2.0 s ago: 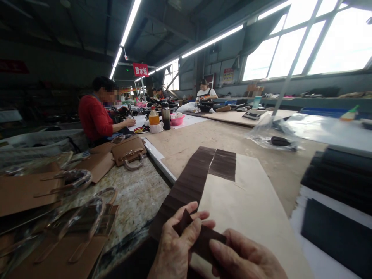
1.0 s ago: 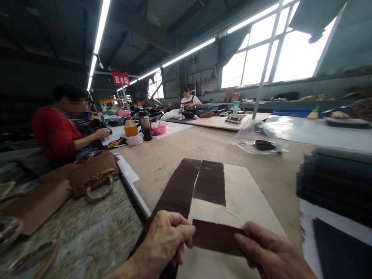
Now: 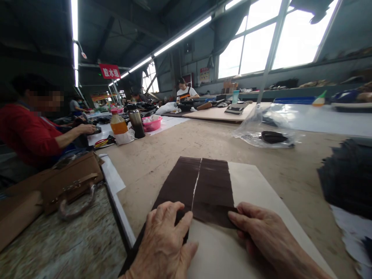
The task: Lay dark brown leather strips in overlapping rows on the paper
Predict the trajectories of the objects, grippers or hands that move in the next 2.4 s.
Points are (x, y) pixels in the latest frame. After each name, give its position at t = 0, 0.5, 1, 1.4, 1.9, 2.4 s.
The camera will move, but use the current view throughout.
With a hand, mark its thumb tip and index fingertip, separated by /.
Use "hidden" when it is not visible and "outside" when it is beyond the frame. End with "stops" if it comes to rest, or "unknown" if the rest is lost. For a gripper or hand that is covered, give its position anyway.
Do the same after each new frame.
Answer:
left hand: (191, 243)/(194, 215) (200, 237)/(199, 208) (210, 231)/(203, 207) (210, 234)/(204, 208) (212, 238)/(203, 207) (214, 236)/(202, 207)
right hand: (229, 212)/(240, 225) (228, 212)/(239, 224) (230, 213)/(239, 223) (233, 213)/(239, 224) (237, 212)/(240, 223) (238, 215)/(240, 222)

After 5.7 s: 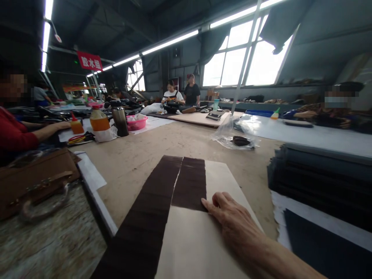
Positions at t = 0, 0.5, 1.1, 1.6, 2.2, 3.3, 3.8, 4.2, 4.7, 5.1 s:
right hand: (220, 212)/(202, 204) (213, 219)/(204, 207) (215, 210)/(216, 207) (324, 231)/(297, 224) (323, 242)/(316, 238) unknown

